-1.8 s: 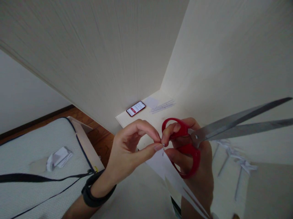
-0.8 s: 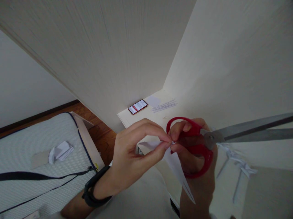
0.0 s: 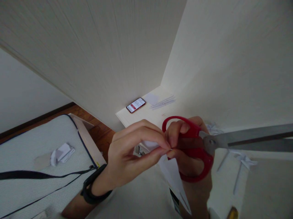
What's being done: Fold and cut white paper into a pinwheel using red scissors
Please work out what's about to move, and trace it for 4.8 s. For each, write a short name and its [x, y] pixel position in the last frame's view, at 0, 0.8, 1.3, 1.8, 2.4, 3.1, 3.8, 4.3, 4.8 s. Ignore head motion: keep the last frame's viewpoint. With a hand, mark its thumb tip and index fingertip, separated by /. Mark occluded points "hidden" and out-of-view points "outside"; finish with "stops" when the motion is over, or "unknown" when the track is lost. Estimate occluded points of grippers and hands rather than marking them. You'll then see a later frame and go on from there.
red-handled scissors: [212, 143] [211, 137] [213, 140] [203, 138] [184, 145] [177, 145] stops
white paper square with diagonal slits: [169, 168] [170, 177] [170, 176] [160, 170] [153, 175] [153, 176] [148, 175] [143, 176] [143, 177]
left hand: [163, 150]/[172, 151] [171, 147]/[172, 151] [168, 145]/[170, 149] [163, 142]/[166, 144] [164, 139]/[162, 140] [162, 138]/[162, 143] [157, 138]/[163, 144] [159, 138]/[162, 145] [160, 140]/[162, 145]
right hand: [161, 152]/[186, 134] [168, 153]/[180, 135] [163, 147]/[185, 135] [160, 143]/[184, 132] [174, 169]/[178, 137] [165, 147]/[182, 145] [170, 147]/[182, 146] [178, 148]/[183, 148] [178, 149]/[185, 148]

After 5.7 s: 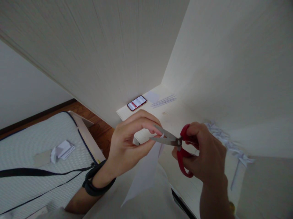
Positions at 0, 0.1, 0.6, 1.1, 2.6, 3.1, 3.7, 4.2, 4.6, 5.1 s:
red-handled scissors: [179, 142] [179, 142] [181, 142] [181, 144] [179, 142] [177, 140] [180, 142] [180, 134] [164, 136] [159, 134]
white paper square with diagonal slits: [146, 170] [146, 170] [144, 168] [146, 168] [141, 167] [135, 166] [139, 169] [143, 146] [147, 138] [149, 135]
left hand: [161, 135]/[167, 137] [160, 135]/[166, 137] [163, 138]/[164, 139] [165, 135]/[165, 138] [160, 132]/[163, 136] [158, 133]/[158, 135] [160, 136]/[159, 138] [153, 121]/[153, 125] [154, 118]/[155, 121] [149, 113]/[150, 116]
right hand: [179, 144]/[185, 141] [179, 144]/[185, 141] [184, 143]/[188, 141] [178, 145]/[185, 140] [180, 143]/[184, 141] [180, 141]/[180, 139] [181, 145]/[183, 141] [172, 137]/[179, 133] [162, 136]/[164, 132] [159, 134]/[160, 130]

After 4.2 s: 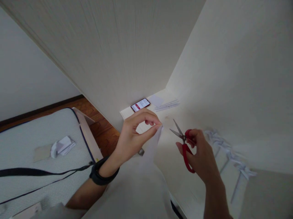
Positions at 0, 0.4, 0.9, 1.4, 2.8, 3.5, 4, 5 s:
red-handled scissors: [184, 139] [165, 140] [161, 138] [160, 137] [167, 138] stops
white paper square with diagonal slits: [151, 147] [154, 139] [156, 137] [148, 143] [157, 135] [160, 141] [158, 141] [153, 140]
left hand: [162, 124]/[162, 127] [161, 121]/[163, 124] [157, 116]/[158, 119] [155, 116]/[154, 118] [155, 124]/[158, 118] [159, 127]/[161, 123] [160, 128]/[160, 122] [160, 131]/[158, 132]
right hand: [176, 141]/[183, 138] [164, 140]/[165, 136] [160, 138]/[162, 133] [160, 135]/[162, 131] [159, 124]/[160, 124] [164, 122]/[162, 125] [161, 125]/[161, 125] [164, 133]/[165, 135]

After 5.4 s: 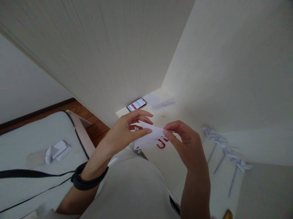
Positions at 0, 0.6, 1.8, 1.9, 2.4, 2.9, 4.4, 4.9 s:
white paper square with diagonal slits: [149, 136] [150, 140] [151, 153] [153, 153] [154, 156] [154, 157] [155, 150] [153, 156]
left hand: [153, 130]/[153, 119] [153, 131]/[155, 129] [158, 131]/[159, 137] [159, 132]/[158, 138] [162, 132]/[162, 138] [161, 134]/[162, 137] [158, 134]/[158, 139] [158, 137]/[158, 143]
right hand: [164, 130]/[164, 132] [164, 129]/[166, 122] [162, 129]/[162, 132] [163, 130]/[162, 133] [166, 134]/[161, 134] [168, 135]/[160, 135] [163, 133]/[162, 135] [162, 135]/[162, 138]

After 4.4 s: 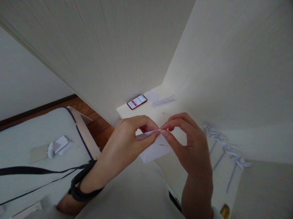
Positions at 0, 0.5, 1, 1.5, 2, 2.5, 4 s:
white paper square with diagonal slits: [156, 146] [154, 152] [155, 150] [152, 155] [151, 153] [152, 152] [151, 156]
left hand: [159, 130]/[158, 135] [159, 133]/[158, 140] [161, 134]/[160, 140] [161, 137]/[158, 142] [157, 135]/[157, 139] [158, 135]/[157, 140] [159, 141]/[157, 145]
right hand: [163, 130]/[163, 132] [163, 131]/[162, 135] [163, 133]/[165, 136] [162, 132]/[164, 136] [160, 132]/[162, 136] [160, 131]/[162, 136] [163, 136]/[162, 139]

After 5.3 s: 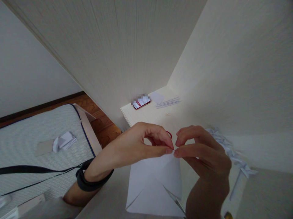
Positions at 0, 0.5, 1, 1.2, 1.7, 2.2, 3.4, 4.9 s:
white paper square with diagonal slits: [156, 179] [157, 181] [158, 179] [157, 177] [157, 175] [157, 177] [158, 180] [156, 164]
left hand: [173, 151]/[173, 154] [171, 152]/[169, 155] [170, 151]/[170, 153] [172, 150]/[169, 151] [169, 154]/[170, 154] [170, 151]/[166, 152] [169, 148]/[165, 148] [166, 138]/[168, 141]
right hand: [179, 152]/[172, 157] [177, 150]/[173, 157] [178, 147]/[174, 154] [176, 147]/[172, 153] [175, 151]/[171, 156] [172, 146]/[172, 150] [171, 143]/[172, 148] [169, 138]/[172, 142]

